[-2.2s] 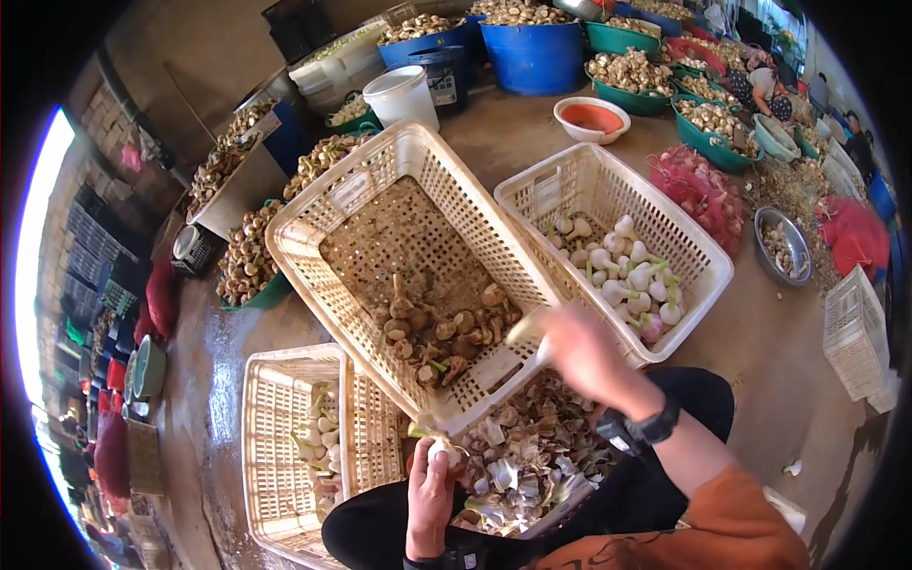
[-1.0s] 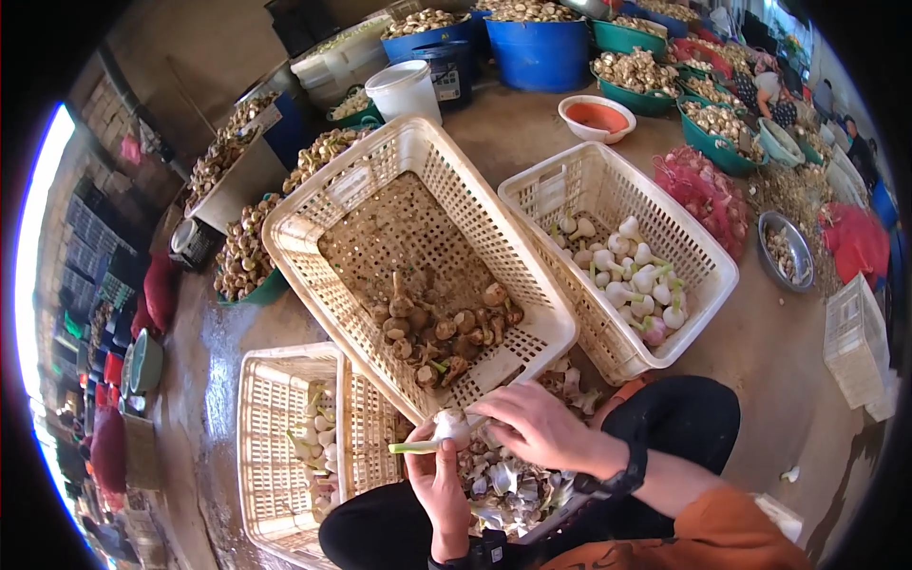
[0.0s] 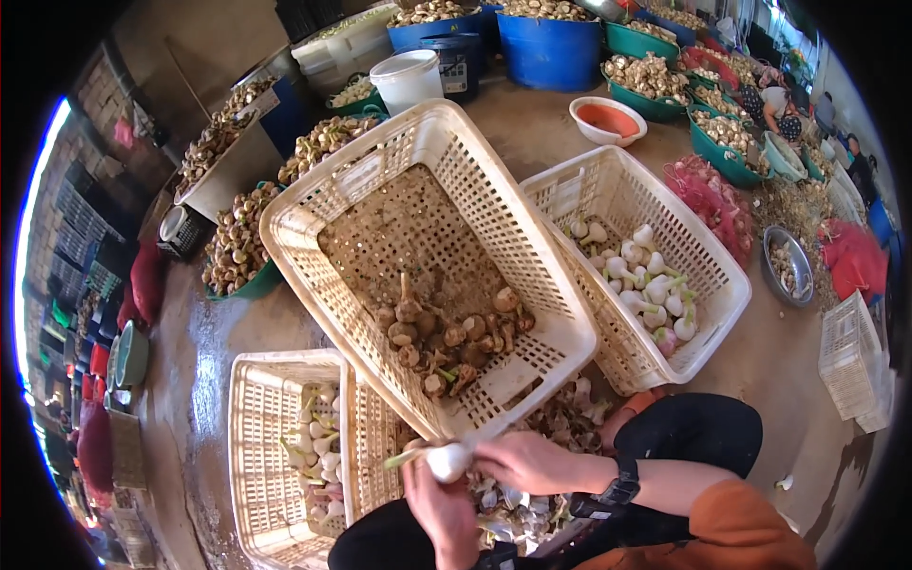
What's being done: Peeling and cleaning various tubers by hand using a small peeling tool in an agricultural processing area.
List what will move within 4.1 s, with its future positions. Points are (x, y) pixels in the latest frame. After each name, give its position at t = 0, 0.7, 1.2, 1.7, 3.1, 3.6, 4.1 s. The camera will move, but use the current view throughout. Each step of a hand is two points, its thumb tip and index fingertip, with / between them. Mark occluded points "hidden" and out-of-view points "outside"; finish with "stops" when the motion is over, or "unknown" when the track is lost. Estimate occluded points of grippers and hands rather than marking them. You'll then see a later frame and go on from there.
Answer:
garlic bulb with short stem: hidden (462, 365) (512, 438) (483, 462) (486, 416) (456, 433) (431, 446)
left hand: (417, 460)/(415, 436) (408, 441)/(387, 424) (521, 452)/(490, 428) (504, 474)/(464, 447) (445, 450)/(478, 446) (483, 461)/(483, 431) (403, 445)/(417, 425)
right hand: (478, 471)/(479, 456) (458, 358)/(453, 366) (522, 427)/(525, 425) (522, 448)/(501, 433) (512, 450)/(497, 438) (536, 398)/(516, 423) (611, 413)/(593, 414)

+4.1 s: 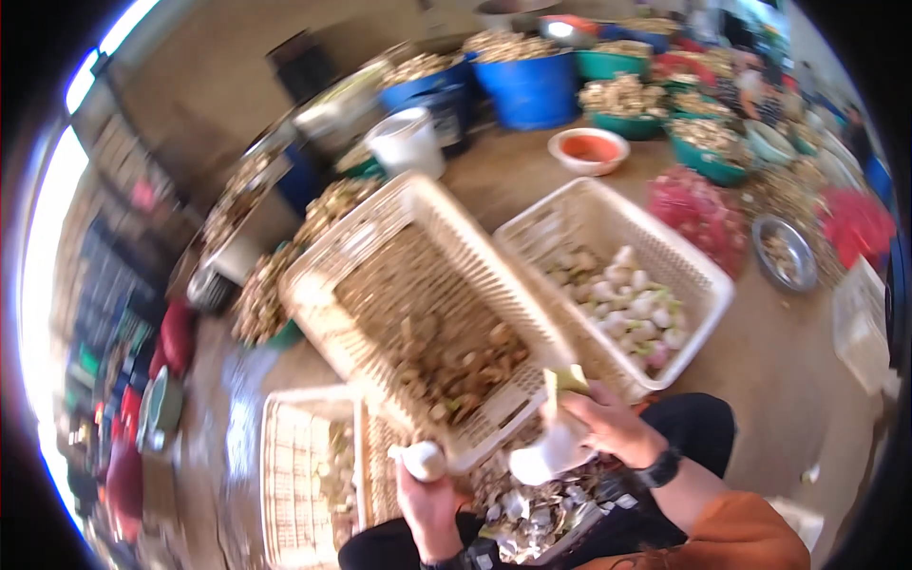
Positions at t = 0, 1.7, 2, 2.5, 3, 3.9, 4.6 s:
small garlic bulb with stem: hidden (483, 457) (471, 463) (464, 455) (475, 466) hidden hidden
garlic bulb with long stem: hidden hidden hidden hidden hidden (396, 376) (487, 464)
left hand: (400, 460)/(412, 444) (497, 467)/(469, 448) (473, 469)/(445, 436) (465, 455)/(462, 447) (454, 462)/(462, 448) (377, 467)/(369, 460) (505, 469)/(472, 451)
right hand: (552, 418)/(539, 420) (485, 450)/(489, 447) (475, 453)/(467, 452) (481, 451)/(474, 436) (494, 438)/(494, 451) (393, 365)/(397, 369) (490, 443)/(486, 446)

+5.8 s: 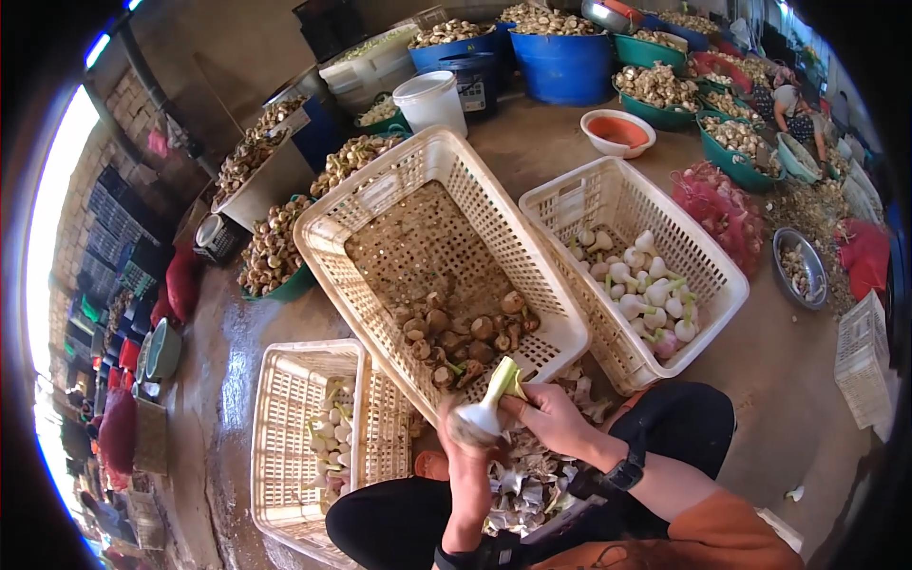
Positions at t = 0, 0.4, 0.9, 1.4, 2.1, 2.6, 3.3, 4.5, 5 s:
garlic bulb with long stem: (476, 423) (471, 424) (472, 423) (561, 316) hidden hidden hidden hidden hidden
garlic bulb with thick green stem: hidden hidden hidden hidden (418, 356) (493, 418) (499, 429) (492, 434) (469, 428)
left hand: (479, 437)/(473, 406) (479, 419)/(468, 406) (460, 417)/(462, 400) (516, 318)/(501, 298) (426, 413)/(424, 402) (514, 433)/(478, 399) (518, 441)/(482, 406) (478, 445)/(477, 416) (446, 427)/(448, 413)
right hand: (502, 406)/(493, 401) (498, 409)/(486, 393) (513, 391)/(496, 397) (519, 461)/(510, 454) (429, 368)/(414, 352) (500, 405)/(492, 396) (505, 407)/(502, 397) (521, 389)/(504, 390) (534, 404)/(536, 395)

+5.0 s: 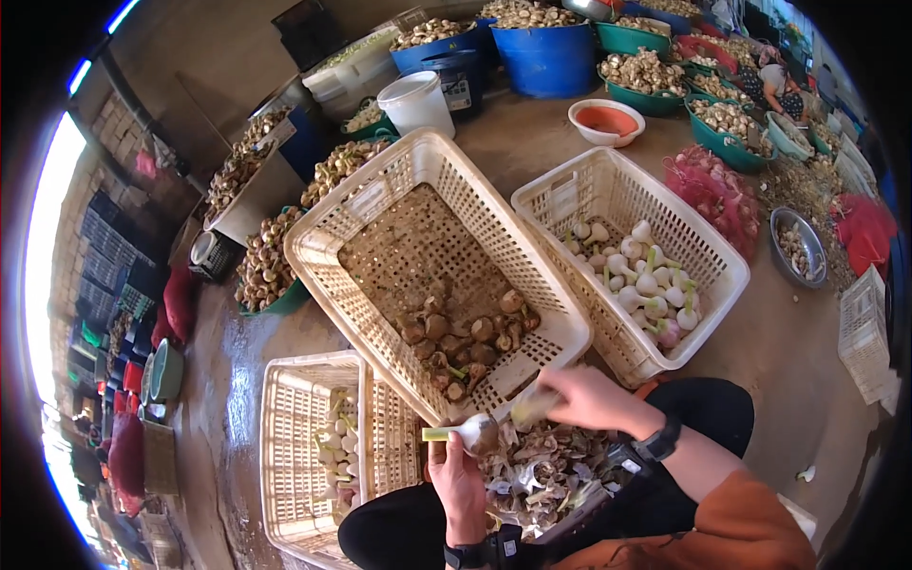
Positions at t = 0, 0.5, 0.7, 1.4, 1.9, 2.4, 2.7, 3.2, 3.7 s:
large garlic bulb with pale stem: hidden hidden hidden hidden hidden (424, 380) (491, 422) (523, 433) (523, 430)
left hand: (454, 434)/(455, 420) (460, 431)/(452, 424) (444, 428)/(445, 414) (427, 412)/(449, 397) (481, 423)/(480, 410) (439, 422)/(405, 409) (513, 429)/(471, 403) (530, 442)/(508, 418) (541, 437)/(508, 412)
right hand: (542, 407)/(544, 397) (521, 430)/(527, 418) (532, 432)/(530, 416) (500, 457)/(494, 444) (468, 337)/(463, 330) (421, 353)/(413, 341) (488, 396)/(479, 368) (522, 414)/(523, 408) (529, 405)/(525, 396)

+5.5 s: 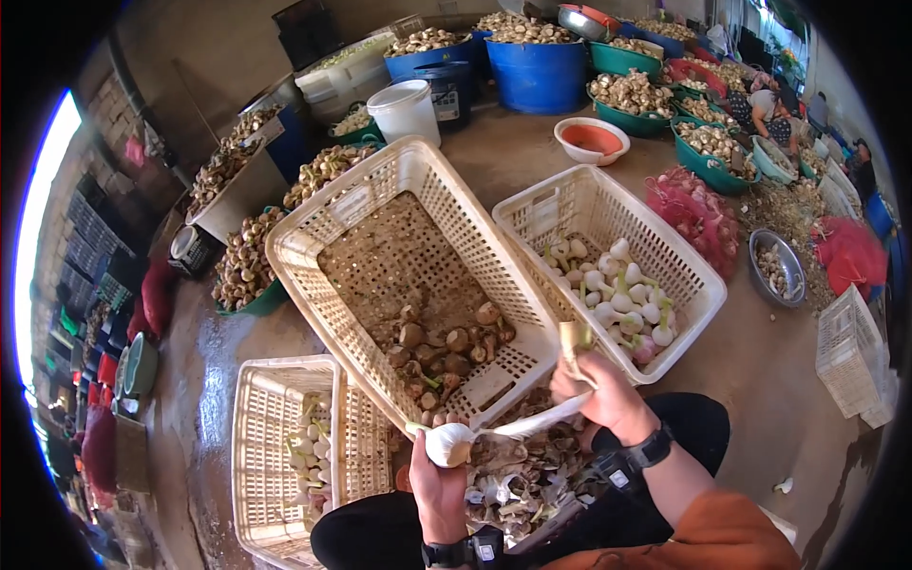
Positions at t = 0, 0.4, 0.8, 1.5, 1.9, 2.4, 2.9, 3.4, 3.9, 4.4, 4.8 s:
large garlic bulb with long green stem: hidden hidden hidden (424, 343) (459, 409) (481, 443) (474, 431) (473, 436) (477, 444) (450, 446) (449, 449)
left hand: (416, 431)/(427, 418) (406, 427)/(416, 413) (486, 427)/(477, 408) (446, 418)/(420, 393) (491, 419)/(441, 393) (514, 457)/(465, 424) (438, 424)/(471, 411) (493, 439)/(449, 414) (458, 450)/(473, 410) (416, 438)/(435, 425) (414, 437)/(426, 431)
right hand: (569, 366)/(561, 383) (479, 471)/(480, 461) (481, 352)/(481, 349) (432, 355)/(440, 338) (474, 398)/(469, 392) (503, 427)/(503, 414) (498, 414)/(490, 406) (494, 429)/(485, 421) (526, 375)/(513, 395) (514, 431)/(520, 430) (473, 452)/(483, 439)

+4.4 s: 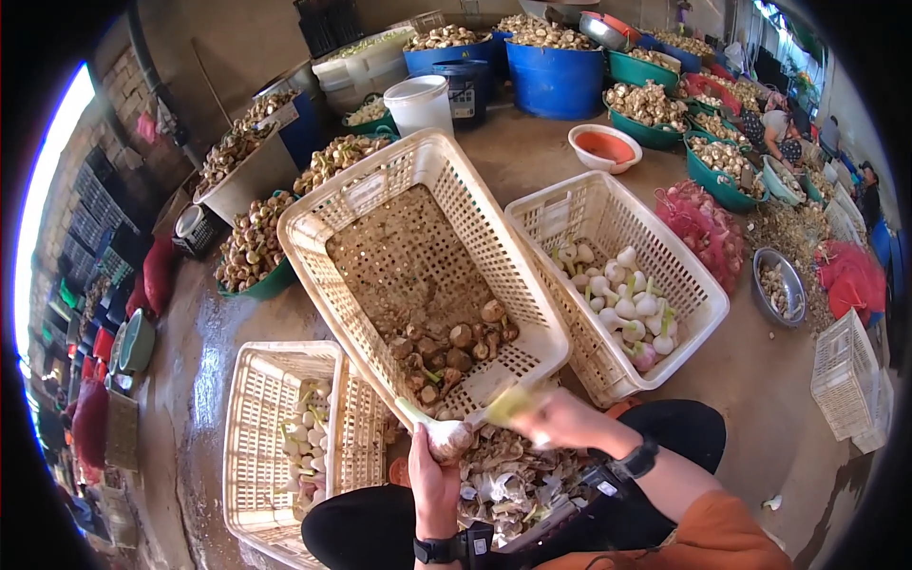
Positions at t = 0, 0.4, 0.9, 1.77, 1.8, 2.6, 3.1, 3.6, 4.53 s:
large garlic bulb with long green stem: (447, 440) (448, 443) (430, 435) hidden hidden hidden hidden hidden hidden
garlic bulb with slender stem: hidden hidden hidden (418, 349) (409, 364) (491, 436) (491, 428) (486, 422) (456, 446)
left hand: (415, 430)/(434, 419) (414, 429)/(425, 424) (391, 425)/(409, 412) (384, 425)/(360, 399) (392, 426)/(366, 395) (501, 446)/(484, 415) (507, 441)/(478, 412) (499, 438)/(473, 407) (432, 430)/(468, 436)
right hand: (514, 428)/(519, 428) (471, 447)/(481, 435) (478, 454)/(470, 436) (426, 356)/(431, 344) (423, 367)/(426, 355) (495, 416)/(490, 419) (495, 415)/(487, 416) (491, 412)/(483, 416) (481, 446)/(472, 436)

